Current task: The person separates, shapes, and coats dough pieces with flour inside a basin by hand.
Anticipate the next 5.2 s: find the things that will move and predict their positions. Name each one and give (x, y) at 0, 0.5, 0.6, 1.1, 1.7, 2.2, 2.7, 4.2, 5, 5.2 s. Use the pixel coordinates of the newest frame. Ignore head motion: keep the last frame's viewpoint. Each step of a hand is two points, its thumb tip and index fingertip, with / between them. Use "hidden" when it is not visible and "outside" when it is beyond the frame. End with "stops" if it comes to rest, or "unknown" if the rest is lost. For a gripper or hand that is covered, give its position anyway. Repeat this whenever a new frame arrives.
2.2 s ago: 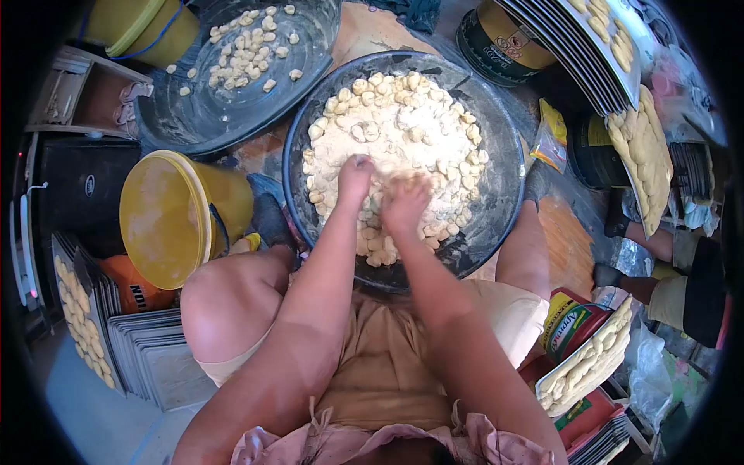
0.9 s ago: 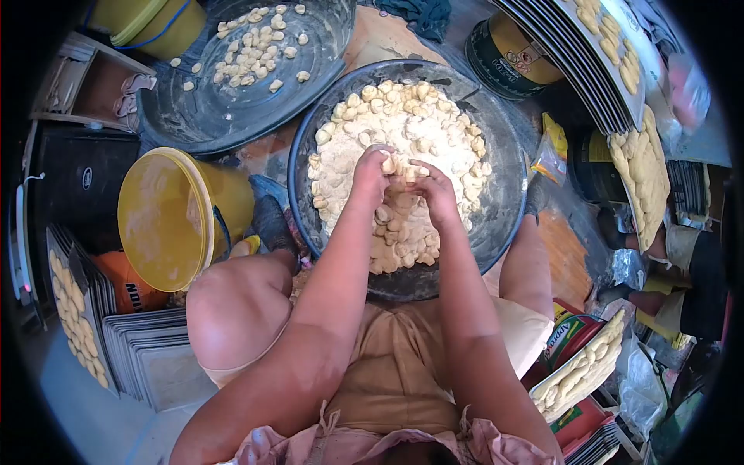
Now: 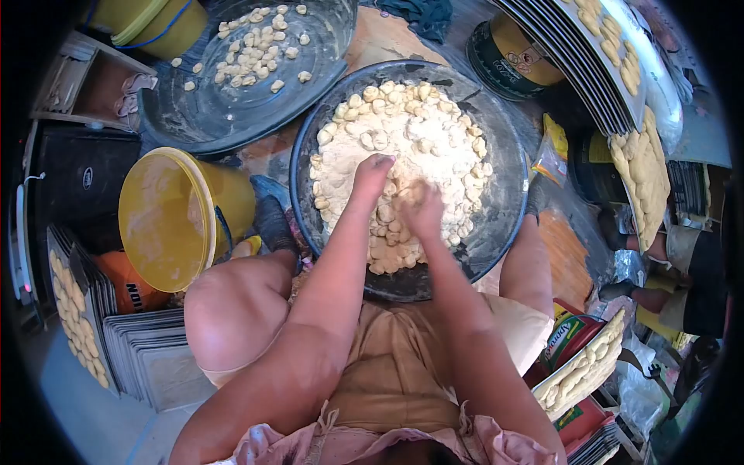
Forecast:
left hand: (394, 158)/(395, 163) (422, 174)/(423, 172) (413, 165)/(417, 168) (408, 176)/(412, 159) (396, 151)/(397, 150) (396, 146)/(388, 138) (395, 143)/(398, 146) (376, 113)/(379, 114) (382, 128)/(378, 126) (387, 145)/(378, 130)
right hand: (407, 200)/(420, 185) (425, 183)/(424, 173) (439, 181)/(437, 176) (410, 188)/(411, 169) (421, 138)/(432, 122) (425, 168)/(430, 148) (400, 166)/(400, 153) (402, 141)/(406, 136) (402, 153)/(424, 138) (364, 213)/(366, 191)

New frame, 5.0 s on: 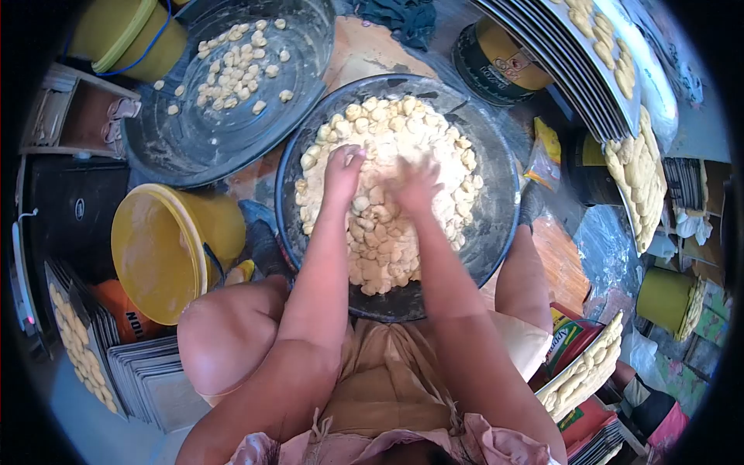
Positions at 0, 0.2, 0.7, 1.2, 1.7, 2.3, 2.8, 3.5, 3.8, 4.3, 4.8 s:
large clump of dough: hidden hidden hidden hidden (431, 204) (442, 276) (455, 290) (435, 278) (432, 276) (434, 264) (442, 259)
left hand: (364, 152)/(361, 149) (372, 167)/(362, 150) (378, 175)/(368, 158) (397, 191)/(386, 167) (430, 222)/(424, 193) (458, 231)/(466, 225) (467, 268)/(457, 240) (451, 254)/(450, 233) (439, 253)/(451, 224) (454, 255)/(442, 214) (449, 250)/(442, 211)
right hand: (388, 174)/(410, 157) (352, 238)/(353, 215) (423, 156)/(440, 137) (417, 181)/(436, 152) (431, 222)/(428, 200) (490, 254)/(489, 222) (471, 309)/(470, 256) (535, 208)/(531, 183) (479, 241)/(471, 218) (450, 268)/(449, 238) (448, 276)/(453, 244)

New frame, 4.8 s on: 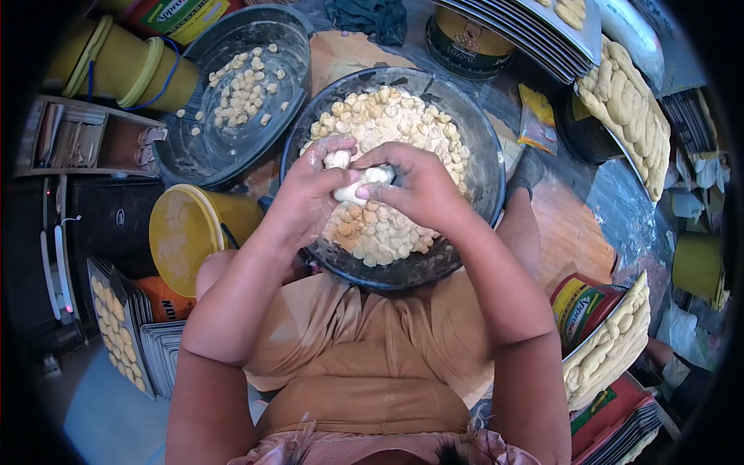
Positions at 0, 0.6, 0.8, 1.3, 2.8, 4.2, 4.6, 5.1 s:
pile of floured dough pieces: (384, 173) (384, 173) (384, 173) (370, 180) (367, 193) stops
large clump of dough: (356, 180) (342, 166) (344, 167) (349, 169) (352, 176) (359, 183) (356, 186) (357, 195)
left hand: (353, 169)/(353, 146) (352, 174)/(357, 163) (367, 191)/(358, 181) (363, 177)/(350, 153) (370, 185)/(368, 151) (354, 155)/(356, 139) (351, 151)/(366, 146) (350, 157)/(369, 146)
right hand: (363, 194)/(364, 168) (418, 160)/(417, 143) (421, 181)/(436, 158) (398, 180)/(400, 158) (445, 138)/(441, 126) (372, 182)/(381, 153) (384, 170)/(386, 139) (360, 209)/(364, 172)

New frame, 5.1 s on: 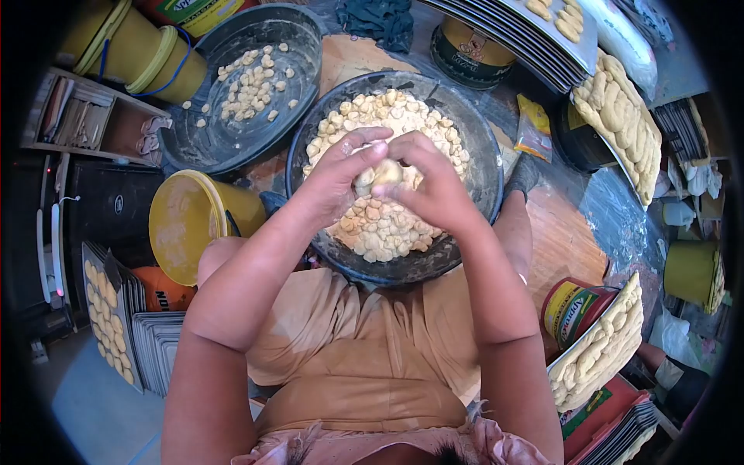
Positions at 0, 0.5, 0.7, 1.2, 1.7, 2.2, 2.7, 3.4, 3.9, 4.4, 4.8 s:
pile of floured dough pieces: (385, 173) (385, 173) (385, 173) (385, 173) (385, 167) (387, 162) (385, 156) (385, 161) (383, 162) (374, 162) (370, 164)
left hand: (373, 138)/(387, 133) (371, 180)/(379, 126) (365, 178)/(378, 121) (367, 148)/(370, 146) (347, 170)/(338, 157) (382, 164)/(372, 149) (396, 194)/(397, 181) (375, 200)/(371, 189) (390, 168)/(386, 160) (380, 170)/(382, 169) (368, 167)/(370, 161)
right hand: (379, 188)/(384, 154) (388, 178)/(381, 152) (407, 146)/(408, 126) (411, 169)/(412, 148) (360, 213)/(361, 192) (396, 191)/(410, 168) (408, 147)/(425, 134) (398, 190)/(403, 171) (409, 181)/(411, 157) (382, 181)/(385, 163) (385, 171)/(381, 165)

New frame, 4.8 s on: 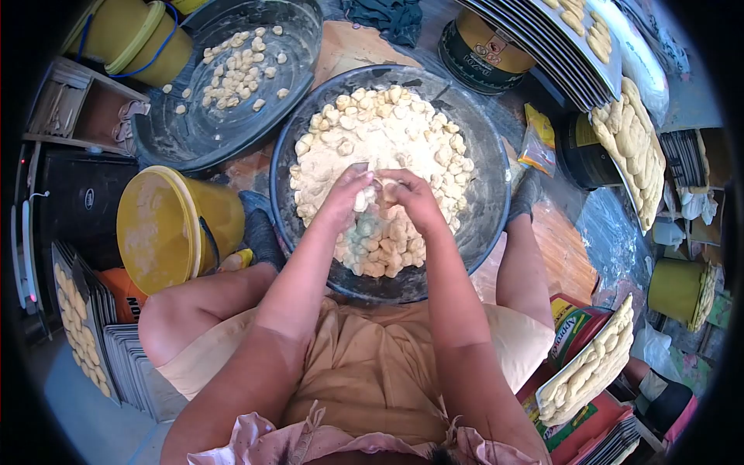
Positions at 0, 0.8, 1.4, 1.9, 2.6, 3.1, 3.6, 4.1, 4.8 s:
elongated dough piece: hidden hidden hidden hidden hidden hidden (386, 213) (389, 184) (360, 183)
left hand: (369, 175)/(371, 168) (379, 157)/(377, 144) (379, 204)/(377, 182) (387, 250)/(387, 236) (375, 235)/(377, 219) (384, 247)/(387, 228) (386, 216)/(384, 201) (386, 189)/(383, 169) (371, 174)/(377, 175)
right hand: (389, 182)/(384, 174) (360, 207)/(372, 180) (418, 193)/(443, 184) (433, 198)/(455, 188) (406, 201)/(429, 178) (408, 239)/(424, 215) (412, 245)/(412, 219) (397, 198)/(406, 171) (417, 179)/(416, 170)

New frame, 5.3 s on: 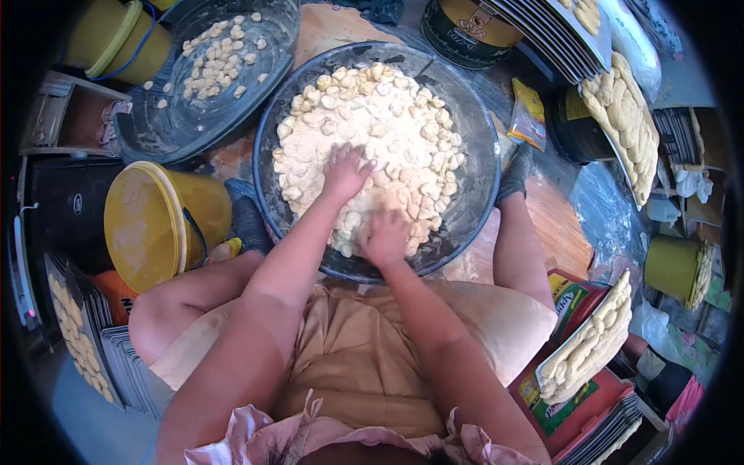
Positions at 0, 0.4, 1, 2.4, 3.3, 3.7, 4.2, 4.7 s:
left hand: (375, 165)/(359, 146) (367, 252)/(373, 236) (377, 210)/(370, 197) (370, 227)/(362, 196) (363, 229)/(362, 217) (357, 225)/(348, 197) (373, 237)/(358, 201) (359, 268)/(363, 230)
right hand: (360, 232)/(374, 211) (404, 184)/(430, 169) (410, 191)/(419, 179) (398, 213)/(423, 204) (396, 210)/(397, 209) (378, 228)/(399, 213) (380, 232)/(402, 208) (370, 267)/(377, 224)

